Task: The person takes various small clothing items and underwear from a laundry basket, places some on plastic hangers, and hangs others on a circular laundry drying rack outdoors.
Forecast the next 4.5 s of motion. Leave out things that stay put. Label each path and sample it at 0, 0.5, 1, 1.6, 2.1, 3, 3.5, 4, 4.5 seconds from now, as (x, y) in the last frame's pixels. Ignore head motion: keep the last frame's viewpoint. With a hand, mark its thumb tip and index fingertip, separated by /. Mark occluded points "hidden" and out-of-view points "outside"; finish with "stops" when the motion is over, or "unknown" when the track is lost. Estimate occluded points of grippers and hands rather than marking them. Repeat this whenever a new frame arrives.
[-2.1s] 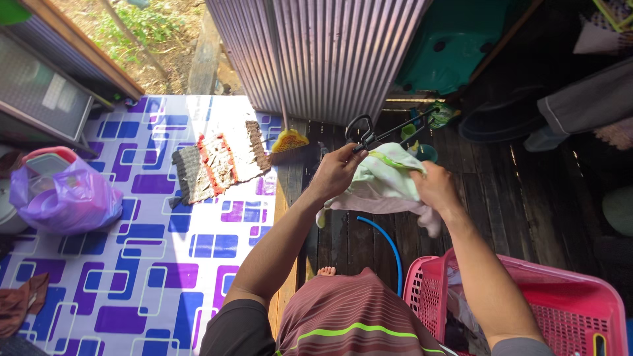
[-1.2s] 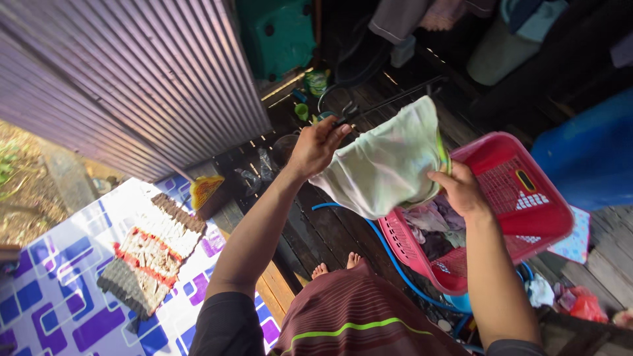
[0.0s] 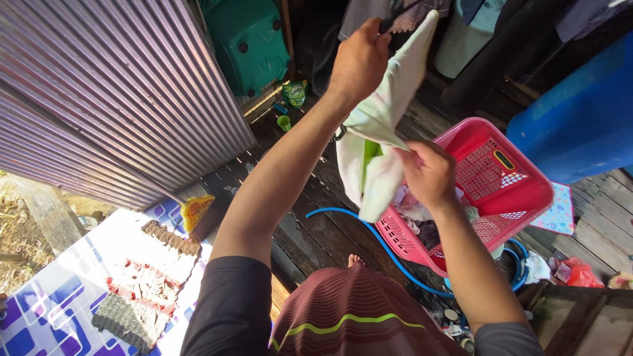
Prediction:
black plastic hanger: (390, 16) (455, 68) (500, 72) outside outside outside outside outside outside
pale green patterned garment: (381, 129) (381, 138) (448, 182) (588, 205) outside outside outside outside outside
left hand: (386, 32)/(380, 19) (432, 83)/(415, 86) (473, 77)/(470, 63) (587, 94)/(571, 85) (617, 106)/(609, 115) outside outside outside outside
right hand: (399, 150)/(403, 145) (448, 149)/(471, 137) (563, 134)/(586, 123) outside outside outside outside outside outside

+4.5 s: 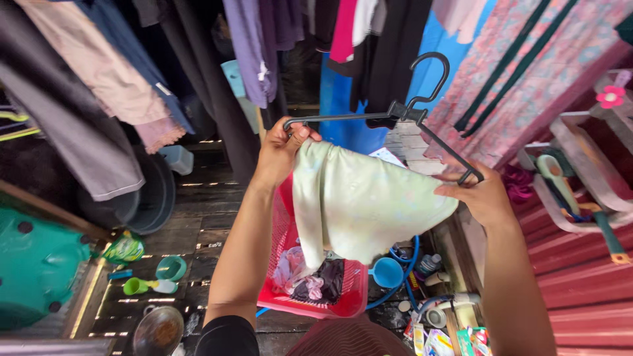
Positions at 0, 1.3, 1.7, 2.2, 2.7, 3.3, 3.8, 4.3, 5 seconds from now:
black plastic hanger: (407, 113) (492, 76) outside outside hidden hidden hidden hidden hidden
pale green patterned garment: (364, 198) (465, 187) (525, 145) (587, 27) outside outside hidden hidden hidden
light pink garment: (291, 270) (291, 270) (291, 270) (291, 270) (291, 270) (291, 270) (291, 270) (291, 270) (294, 241)
left hand: (307, 129)/(307, 130) (373, 96)/(370, 95) (504, 197)/(518, 170) (375, 204)/(372, 196) (326, 138)/(322, 135) (374, 54)/(369, 33) (283, 223)/(280, 223) (324, 250)/(324, 246) (289, 224)/(281, 218)
right hand: (440, 191)/(444, 162) (595, 161)/(579, 171) outside outside outside outside (324, 192)/(317, 183) (343, 214)/(340, 208) (352, 235)/(346, 227)

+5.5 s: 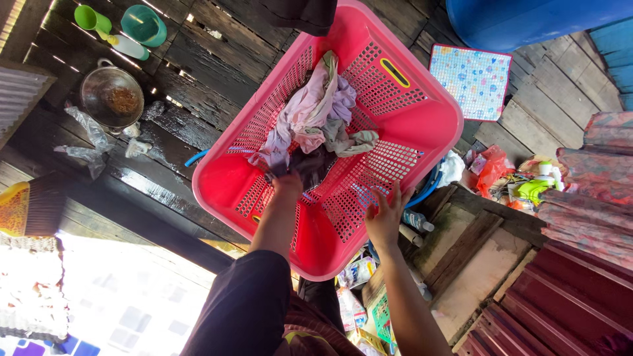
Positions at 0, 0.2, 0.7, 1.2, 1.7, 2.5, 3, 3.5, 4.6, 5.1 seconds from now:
small mint green shorts: (348, 140) (348, 140) (351, 141) (336, 174) (362, 166) (367, 180) (343, 215) (342, 213) outside outside
light pink garment: (309, 114) (309, 114) (309, 114) (309, 215) (277, 177) (300, 186) (282, 161) stops
dark brown garment: (311, 166) (305, 169) (309, 207) (309, 207) (309, 207) (309, 207) (309, 207) (309, 207) (309, 207) hidden
left hand: (307, 172)/(307, 170) (310, 188)/(310, 185) (331, 140)/(325, 131) (332, 233)/(331, 226) (259, 191)/(262, 183) (271, 215)/(281, 200) (340, 259)/(334, 228) (240, 254)/(236, 231) unknown
right hand: (371, 206)/(373, 190) (369, 206)/(371, 191) (370, 202)/(371, 190) (353, 227)/(345, 201) (373, 182)/(382, 174) (416, 189)/(392, 175) (343, 242)/(362, 208) (397, 272)/(430, 258) unknown

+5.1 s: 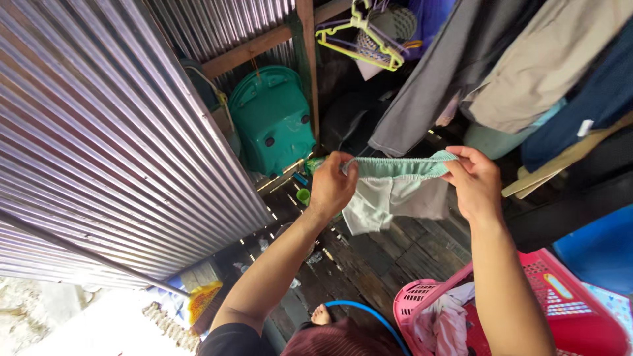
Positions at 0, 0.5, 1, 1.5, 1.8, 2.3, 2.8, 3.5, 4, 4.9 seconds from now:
small mint green shorts: (394, 188) (347, 161) (387, 84) (401, 53) (408, 60) (409, 60) (411, 63) (395, 82) (347, 94) (305, 150)
small green plastic hanger: hidden hidden hidden hidden outside outside outside (373, 46) (338, 64) (313, 117)
left hand: (356, 163)/(351, 159) (329, 125)/(330, 123) outside outside outside outside outside (333, 58)/(335, 55) (326, 94)/(316, 81) (311, 89)/(314, 81)
right hand: (446, 157)/(448, 149) (379, 126)/(381, 123) (400, 43)/(402, 40) (427, 16)/(428, 13) (431, 17)/(433, 13) (432, 15)/(434, 12) (433, 19)/(435, 18) (403, 44)/(407, 49) (350, 61)/(351, 49) (327, 120)/(327, 112)

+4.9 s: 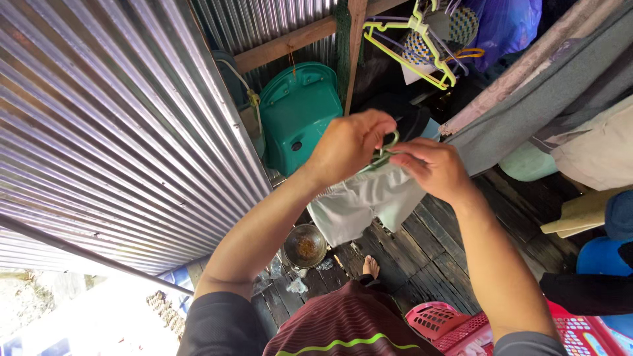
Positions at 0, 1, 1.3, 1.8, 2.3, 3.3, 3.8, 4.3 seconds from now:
small mint green shorts: (366, 198) (431, 183) (437, 188) (417, 203) (408, 206) (412, 176) (438, 166) (423, 172)
small green plastic hanger: (381, 158) (400, 156) (408, 156) (401, 159) (433, 157) (425, 130) (432, 139) (438, 144)
left hand: (389, 129)/(393, 118) (404, 121)/(406, 117) (407, 119)/(408, 115) (403, 119)/(404, 116) (369, 157)/(373, 131) (374, 139)/(377, 138) (406, 150)/(402, 144) (412, 159)/(407, 157)
right hand: (395, 161)/(396, 150) (491, 145)/(491, 142) (509, 147)/(507, 144) (495, 176)/(488, 161) (477, 174)/(477, 169) (470, 145)/(468, 139) (468, 156)/(482, 137) (448, 161)/(457, 146)

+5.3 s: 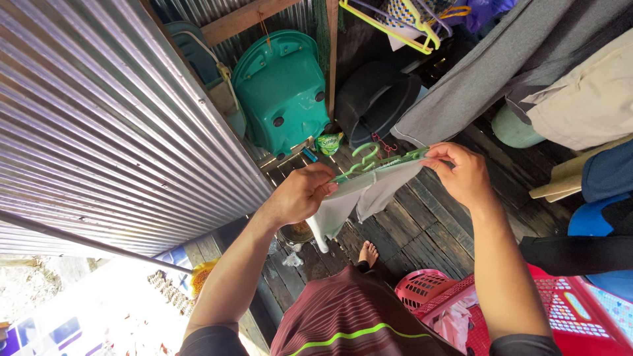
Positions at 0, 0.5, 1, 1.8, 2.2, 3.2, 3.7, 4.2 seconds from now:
small mint green shorts: (366, 193) (360, 209) (385, 229) (490, 276) (503, 298) (523, 291) (514, 306) (483, 287)
small green plastic hanger: (368, 165) (339, 177) (371, 192) (497, 235) (524, 260) (557, 274) (575, 353) hidden
left hand: (335, 186)/(330, 188) (313, 195)/(303, 197) (345, 210)/(335, 217) (470, 247)/(461, 246) (469, 288)/(467, 270) (500, 291)/(500, 284) (490, 314)/(495, 306) (425, 270)/(426, 264)
right hand: (425, 161)/(431, 155) (434, 176)/(433, 172) (461, 200)/(452, 197) (554, 274)/(555, 261) (595, 296)/(589, 287) (560, 309)/(580, 288) (553, 350)/(545, 342) (518, 317)/(524, 315)

